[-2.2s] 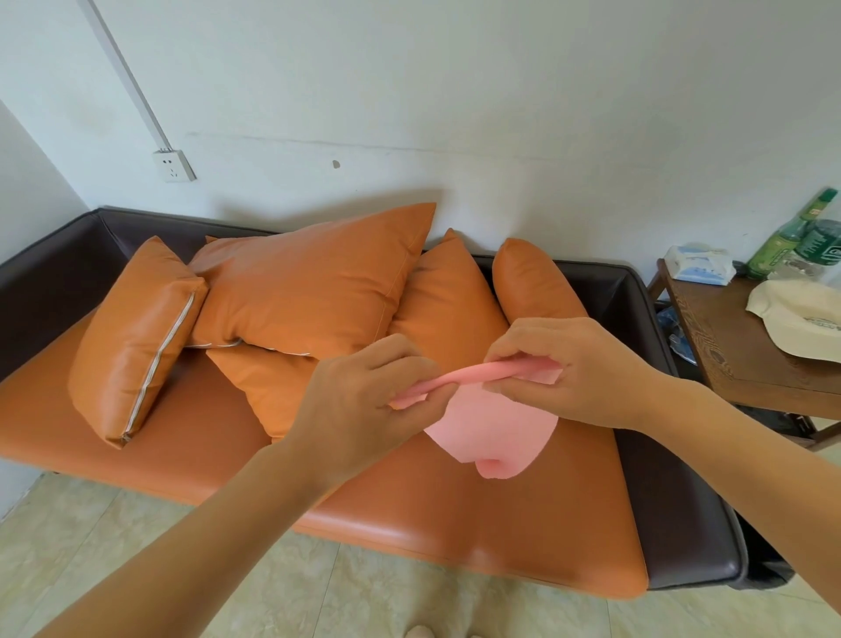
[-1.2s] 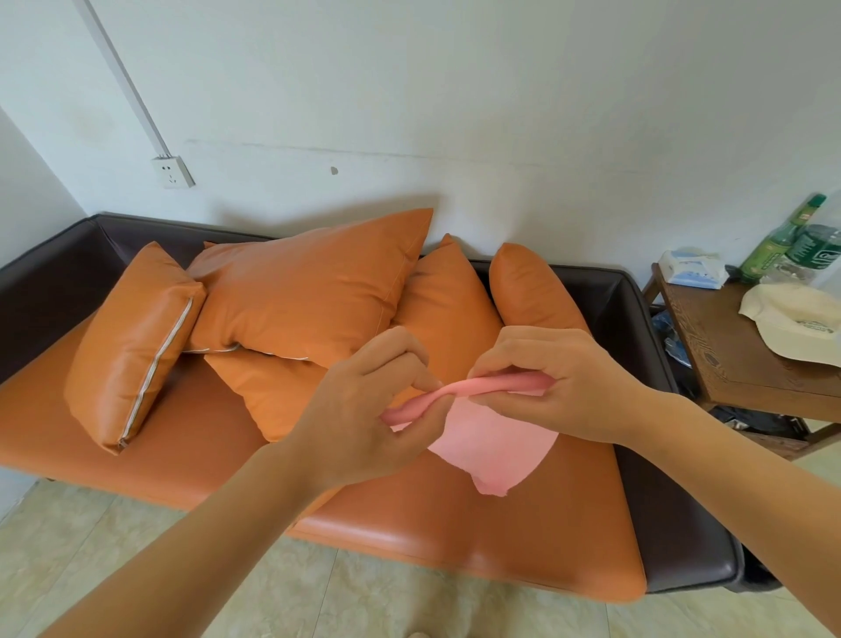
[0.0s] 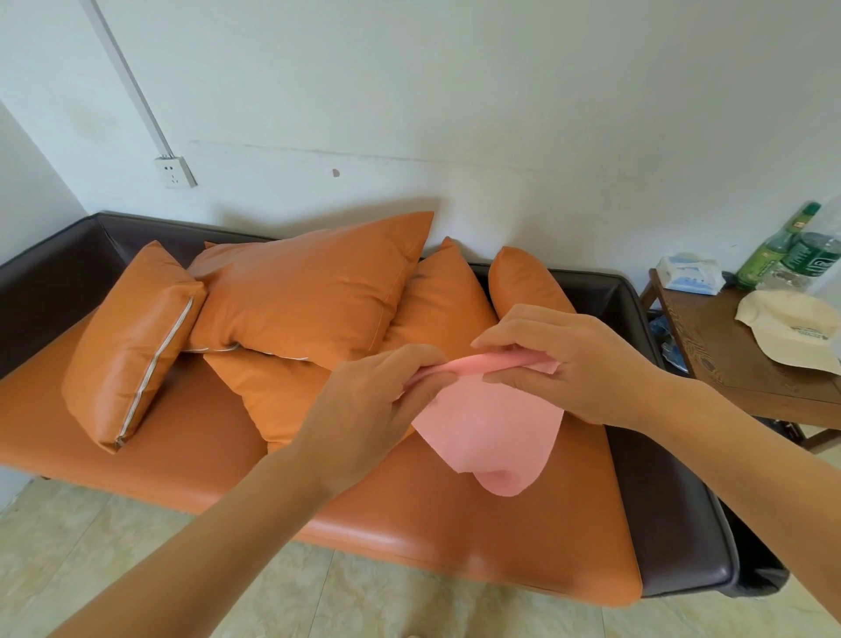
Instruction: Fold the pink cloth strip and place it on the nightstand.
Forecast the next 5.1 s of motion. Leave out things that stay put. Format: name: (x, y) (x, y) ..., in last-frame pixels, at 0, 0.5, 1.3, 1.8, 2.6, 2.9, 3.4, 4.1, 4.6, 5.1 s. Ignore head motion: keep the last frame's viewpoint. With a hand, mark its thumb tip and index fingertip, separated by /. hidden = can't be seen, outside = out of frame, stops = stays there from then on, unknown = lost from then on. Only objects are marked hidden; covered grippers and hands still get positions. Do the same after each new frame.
pink cloth strip: (486, 416) (488, 414) (490, 417) (483, 417) (463, 430) (464, 442) (466, 447) (468, 435) (476, 422) (481, 422)
left hand: (446, 370)/(444, 360) (455, 372)/(452, 361) (457, 366)/(453, 359) (441, 363)/(442, 351) (423, 370)/(428, 358) (415, 388)/(429, 370) (421, 413)/(444, 394) (434, 403)/(436, 396) (453, 397)/(459, 383) (462, 407)/(463, 381)
right hand: (489, 368)/(472, 343) (493, 352)/(475, 344) (482, 356)/(471, 347) (484, 360)/(471, 351) (465, 374)/(458, 356) (468, 395)/(456, 369) (468, 409)/(468, 383) (475, 396)/(461, 369) (474, 378)/(468, 363) (481, 380)/(480, 369)

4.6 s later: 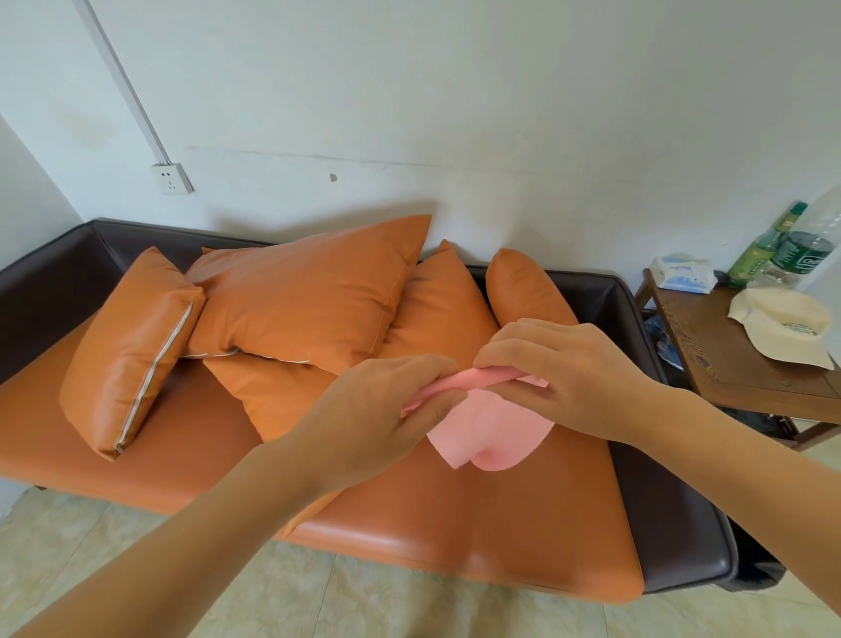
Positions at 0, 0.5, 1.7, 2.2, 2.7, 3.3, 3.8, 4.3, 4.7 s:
pink cloth strip: (484, 416) (488, 416) (491, 415) (500, 420) (499, 418) (496, 423) (495, 425) (497, 429) (503, 437)
left hand: (461, 392)/(466, 379) (471, 400)/(470, 377) (461, 381)/(472, 353) (465, 380)/(467, 370) (475, 383)/(475, 374) (468, 385)/(463, 381) (473, 378)/(469, 375) (473, 390)/(453, 373) (480, 380)/(463, 376)
right hand: (481, 373)/(475, 359) (488, 375)/(485, 365) (505, 376)/(489, 356) (503, 388)/(496, 354) (510, 377)/(502, 357) (499, 381)/(486, 350) (493, 372)/(483, 356) (484, 376)/(479, 368) (491, 379)/(482, 366)

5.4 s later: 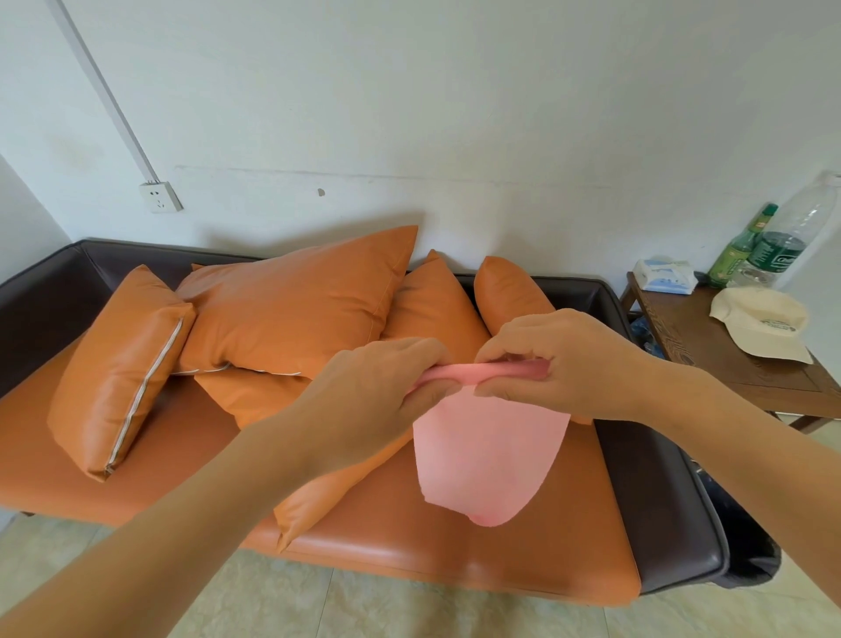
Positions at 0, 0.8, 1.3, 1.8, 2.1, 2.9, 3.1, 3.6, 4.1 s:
pink cloth strip: (485, 434) (481, 433) (478, 436) (482, 438) (473, 440) (479, 450) (472, 451) (464, 445) (473, 448)
left hand: (456, 380)/(449, 379) (458, 394)/(455, 374) (456, 391)/(456, 373) (447, 385)/(457, 368) (444, 397)/(456, 361) (442, 391)/(450, 366) (438, 381)/(439, 366) (440, 397)/(439, 361) (435, 384)/(429, 377)
right hand: (479, 384)/(466, 371) (477, 378)/(476, 363) (477, 379)/(471, 372) (475, 382)/(470, 360) (479, 377)/(476, 361) (477, 384)/(470, 356) stops

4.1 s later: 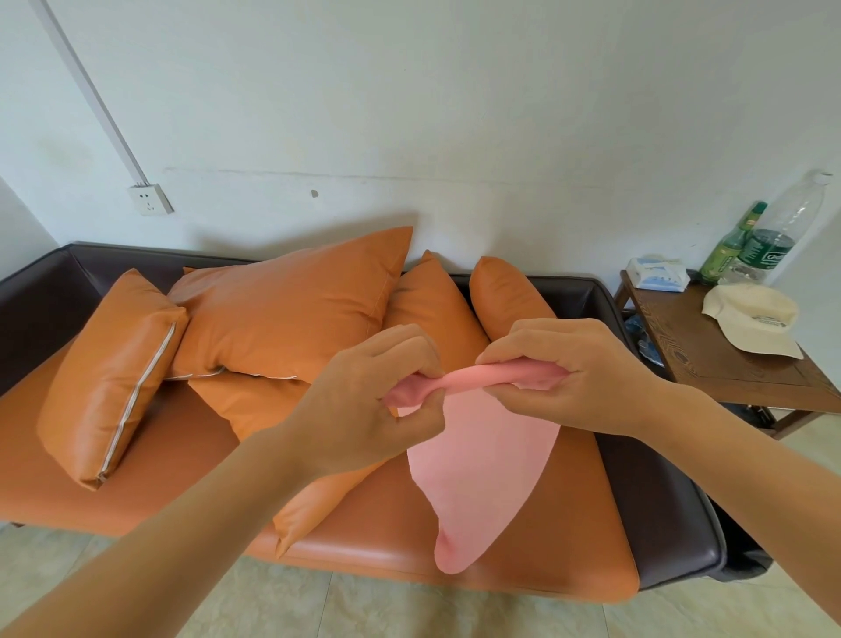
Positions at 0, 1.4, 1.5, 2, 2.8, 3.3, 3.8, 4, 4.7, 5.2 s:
pink cloth strip: (477, 451) (465, 448) (467, 448) (458, 434) (449, 434) (434, 423) (446, 431) (453, 425) (463, 413) (466, 411)
left hand: (438, 388)/(431, 381) (445, 380)/(441, 371) (447, 384)/(442, 367) (436, 385)/(435, 362) (430, 375)/(435, 347) (425, 378)/(437, 353) (426, 382)/(445, 362) (432, 389)/(433, 365) (444, 380)/(455, 338) (446, 367)/(453, 337)
right hand: (486, 379)/(475, 357) (482, 391)/(468, 370) (485, 384)/(471, 370) (479, 389)/(460, 348) (466, 363)/(448, 345) (462, 369)/(443, 351) (462, 370)/(444, 353) (461, 367)/(452, 354) (479, 351)/(464, 332) (482, 349)/(476, 338)

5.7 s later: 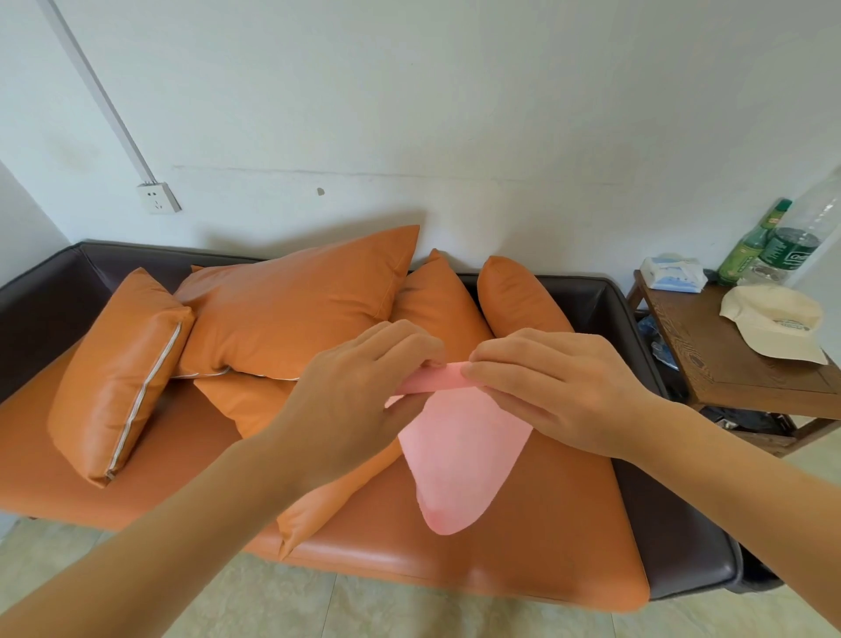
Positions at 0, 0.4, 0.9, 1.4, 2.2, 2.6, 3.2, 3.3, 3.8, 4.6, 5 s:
pink cloth strip: (460, 438) (455, 454) (447, 451) (459, 453) (456, 459) (453, 461) (445, 453) (438, 453) (434, 451) (440, 460) (442, 453)
left hand: (429, 383)/(446, 361) (420, 398)/(450, 375) (433, 400)/(457, 368) (442, 397)/(456, 361) (427, 390)/(456, 366) (446, 395)/(458, 373) (442, 384)/(455, 355) (437, 383)/(455, 352) (414, 385)/(440, 366) (434, 389)/(447, 359) (438, 382)/(451, 356)
right hand: (484, 374)/(466, 358) (479, 397)/(458, 360) (475, 394)/(460, 357) (484, 377)/(476, 357) (481, 398)/(467, 366) (478, 382)/(473, 358) (474, 368)/(469, 344) (467, 383)/(458, 340) (460, 391)/(457, 359) (466, 381)/(466, 356) (473, 381)/(473, 344)

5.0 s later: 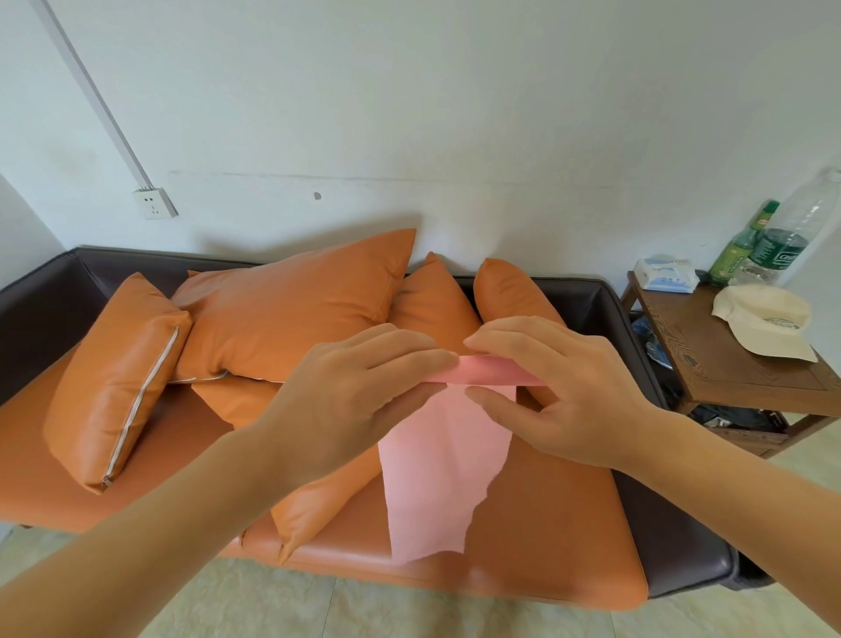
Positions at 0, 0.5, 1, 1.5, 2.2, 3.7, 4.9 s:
pink cloth strip: (443, 447) (456, 455) (450, 452) (432, 462) (428, 473) (433, 452) (439, 439)
left hand: (438, 378)/(451, 352) (442, 386)/(451, 356) (447, 396)/(452, 362) (439, 402)/(444, 380) (437, 420)/(440, 372) (415, 408)/(442, 380) (427, 399)/(441, 368)
right hand: (472, 376)/(472, 341) (474, 378)/(471, 346) (482, 375)/(478, 358) (475, 391)/(469, 369) (461, 392)/(459, 372) (462, 402)/(451, 379) (453, 394)/(447, 368)

